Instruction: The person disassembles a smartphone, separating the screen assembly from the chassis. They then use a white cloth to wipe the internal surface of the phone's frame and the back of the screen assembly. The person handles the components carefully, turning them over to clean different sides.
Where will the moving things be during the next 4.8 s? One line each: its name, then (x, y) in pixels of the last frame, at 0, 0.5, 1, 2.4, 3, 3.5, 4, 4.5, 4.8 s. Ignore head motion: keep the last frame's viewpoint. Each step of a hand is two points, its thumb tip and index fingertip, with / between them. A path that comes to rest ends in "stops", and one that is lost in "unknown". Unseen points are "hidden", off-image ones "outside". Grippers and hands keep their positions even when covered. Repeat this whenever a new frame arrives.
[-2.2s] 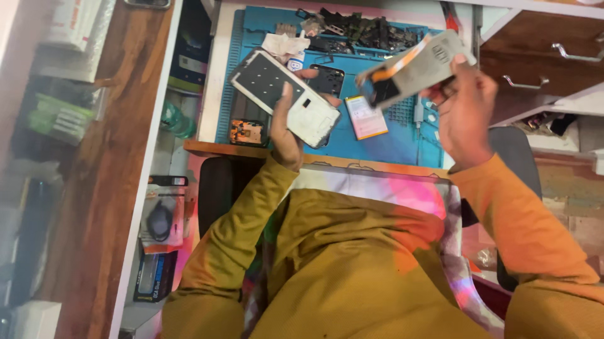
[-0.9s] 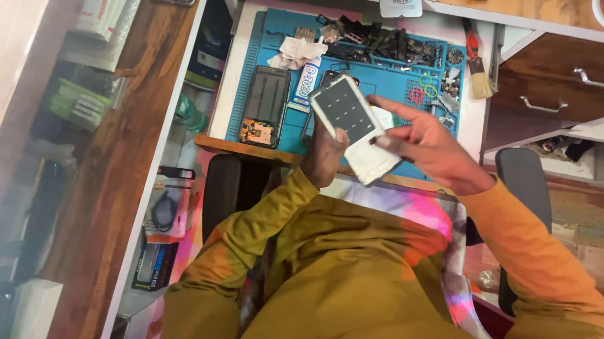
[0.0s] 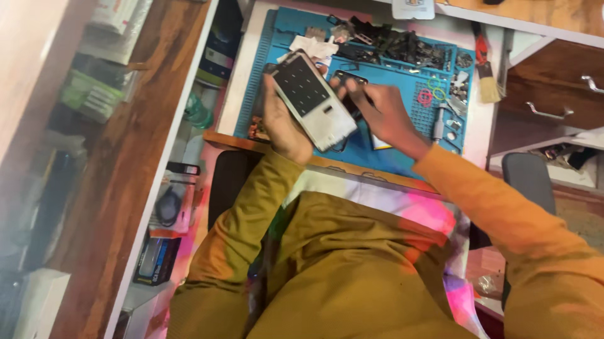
silver phone frame with black panel: (313, 101) (279, 93) (319, 111) (396, 154) (393, 167) (391, 168) (392, 162) stops
white wiping cloth: (313, 47) (296, 39) (421, 26) (499, 104) (426, 91) (325, 50) (349, 43) (467, 99) (520, 149)
left hand: (262, 78)/(304, 60) (229, 75)/(255, 45) (288, 74)/(325, 53) (385, 116)/(418, 108) (391, 125)/(425, 142) (385, 123)/(418, 145) (385, 121)/(420, 131) (389, 122)/(420, 126) (391, 120)/(425, 125)
right hand: (348, 91)/(348, 99) (297, 58)/(289, 52) (450, 9)/(433, 12) (512, 106)/(507, 105) (433, 96)/(437, 88) (319, 59)/(325, 41) (354, 38)/(350, 18) (488, 98)/(481, 85) (516, 138)/(512, 126)

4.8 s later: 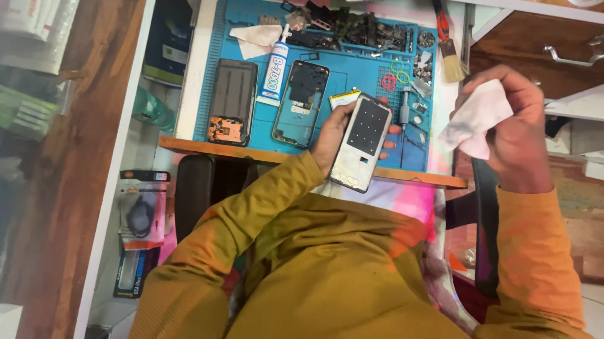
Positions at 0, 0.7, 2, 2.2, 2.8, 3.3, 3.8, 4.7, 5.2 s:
silver phone frame with black panel: (361, 143) (359, 146) (364, 147) (363, 146) (365, 136) (318, 105) (326, 105) (347, 130) (334, 116)
white wiping cloth: (475, 119) (385, 124) (373, 103) (370, 98) (378, 92) (337, 147) (344, 148) (362, 112) (330, 164)
left hand: (352, 101)/(386, 103) (349, 102)/(385, 111) (352, 107)/(381, 130) (348, 107)/(379, 119) (349, 97)/(381, 93) (282, 74)/(305, 47) (290, 72)/(317, 48) (325, 92)/(352, 72) (306, 84)/(335, 64)
right hand: (471, 108)/(466, 96) (401, 115)/(394, 102) (377, 120)/(367, 103) (385, 118)/(368, 99) (400, 107)/(382, 89) (358, 150)/(340, 144) (360, 143)/(338, 138) (373, 123)/(362, 108) (347, 169)/(329, 161)

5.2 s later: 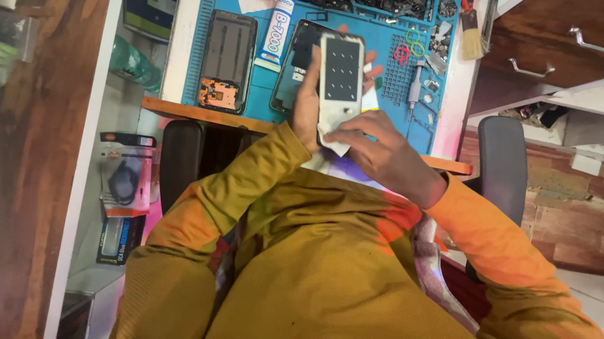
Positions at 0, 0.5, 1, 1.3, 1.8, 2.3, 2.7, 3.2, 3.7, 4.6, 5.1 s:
silver phone frame with black panel: (341, 89) (363, 115) (336, 68) (355, 94) (362, 104) (348, 85) (351, 86) (365, 109) (364, 131) (382, 140) (376, 141)
white wiping cloth: (334, 142) (372, 93) (357, 125) (339, 145) (400, 78) (437, 72) (425, 95) (389, 95) (390, 83) (390, 3) (287, 0)
left hand: (312, 50)/(347, 30) (355, 76)/(387, 76) (300, 34)/(351, 14) (327, 56)/(364, 34) (346, 62)/(378, 39) (319, 41)/(359, 15) (327, 47)/(363, 20) (351, 69)/(390, 61) (361, 85)/(390, 109) (391, 100)/(421, 103) (394, 124)/(405, 114)
right hand: (351, 149)/(333, 138) (388, 101)/(371, 85) (373, 131)/(357, 121) (358, 142)/(340, 136) (411, 85)/(403, 74) (455, 86)/(469, 73) (455, 84)/(453, 91) (399, 101)/(401, 87) (401, 93)/(388, 82) (409, 4)/outside (330, 8)/outside

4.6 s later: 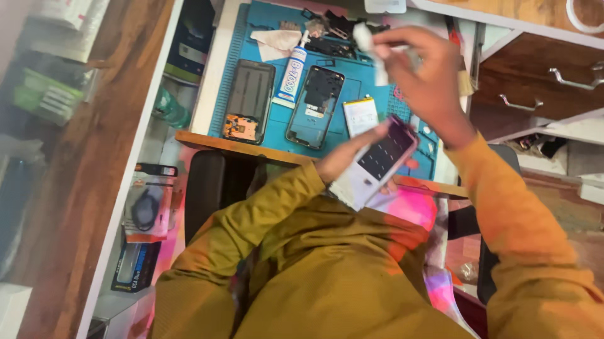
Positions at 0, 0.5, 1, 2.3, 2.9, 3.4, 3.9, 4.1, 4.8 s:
silver phone frame with black panel: (375, 163) (370, 164) (370, 161) (370, 161) (369, 160) (375, 128) stops
white wiping cloth: (370, 49) (282, 50) stops
small dark scraper blade: hidden hidden (429, 100) (429, 94) (438, 89) (414, 69) (361, 123) (351, 127) (345, 129)
left hand: (379, 128)/(407, 129) (385, 149)/(394, 139) (383, 137)/(395, 135) (383, 138)/(395, 135) (382, 136)/(395, 135) (366, 126)/(342, 58) (381, 164)/(355, 104) (379, 159)/(358, 110) (377, 157)/(353, 112)
right hand: (385, 51)/(378, 43) (320, 55)/(319, 37) (430, 107)/(431, 92) (440, 99)/(435, 91) (440, 89)/(441, 83) (426, 73)/(418, 70) (368, 130)/(368, 113) (360, 132)/(359, 119) (355, 134)/(355, 120)

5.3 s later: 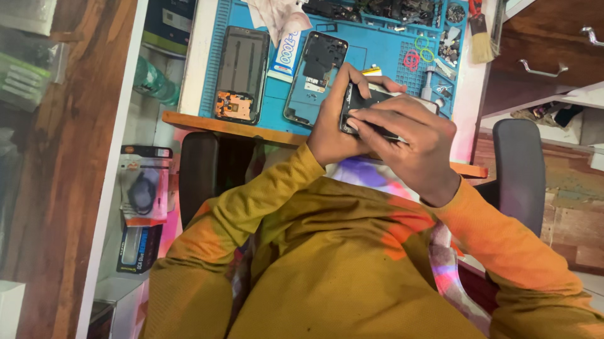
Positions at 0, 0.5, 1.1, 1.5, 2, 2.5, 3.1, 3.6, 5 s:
silver phone frame with black panel: (385, 113) (376, 113) (373, 115) (373, 117) (371, 120) (373, 120) stops
small dark scraper blade: (347, 117) (345, 121) (351, 114) (346, 117) (345, 129) (347, 119) (338, 133) (346, 122) (345, 126)
left hand: (394, 138)/(362, 93) (387, 146)/(355, 100) (384, 148)/(361, 96) (388, 145)/(355, 99) (388, 147)/(355, 101) (384, 148)/(353, 100) (380, 153)/(349, 104) (383, 153)/(358, 100) (382, 147)/(356, 102)
right hand: (356, 122)/(359, 108) (354, 128)/(350, 117) (358, 119)/(359, 106) (355, 121)/(356, 111) (354, 135)/(354, 122) (355, 124)/(358, 110) (349, 141)/(348, 129) (355, 128)/(356, 114) (353, 132)/(356, 119)

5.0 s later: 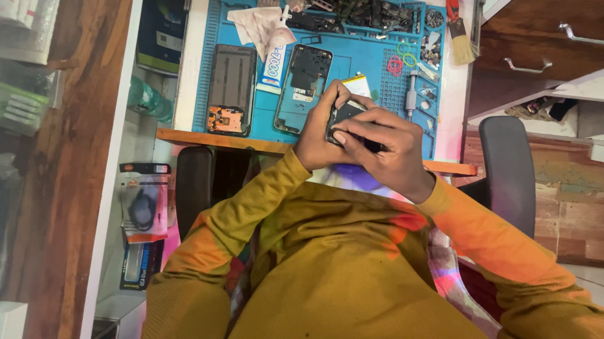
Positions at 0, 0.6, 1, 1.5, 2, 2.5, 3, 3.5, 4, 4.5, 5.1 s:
silver phone frame with black panel: (361, 127) (359, 126) (358, 126) (355, 126) (354, 132) (375, 140) (365, 143) (366, 150) (362, 145) stops
small dark scraper blade: (332, 131) (329, 136) (332, 134) (329, 133) (331, 145) (364, 98) (374, 89) (372, 93) (373, 90) (372, 91) (366, 99)
left hand: (370, 149)/(342, 107) (370, 156)/(347, 108) (364, 159)/(344, 108) (367, 156)/(343, 105) (364, 169)/(348, 119) (366, 128)/(351, 60) (345, 106)/(384, 103) (349, 113)/(386, 140) (346, 108)/(385, 121) (345, 111)/(378, 102) (349, 110)/(384, 122)
right hand: (340, 136)/(342, 124) (341, 142)/(337, 133) (342, 139)/(338, 129) (336, 138)/(337, 126) (344, 146)/(336, 138) (367, 110)/(366, 97) (377, 97)/(383, 84) (374, 99)/(381, 86) (377, 98)/(385, 86) (375, 99)/(381, 89) (370, 105)/(373, 95)

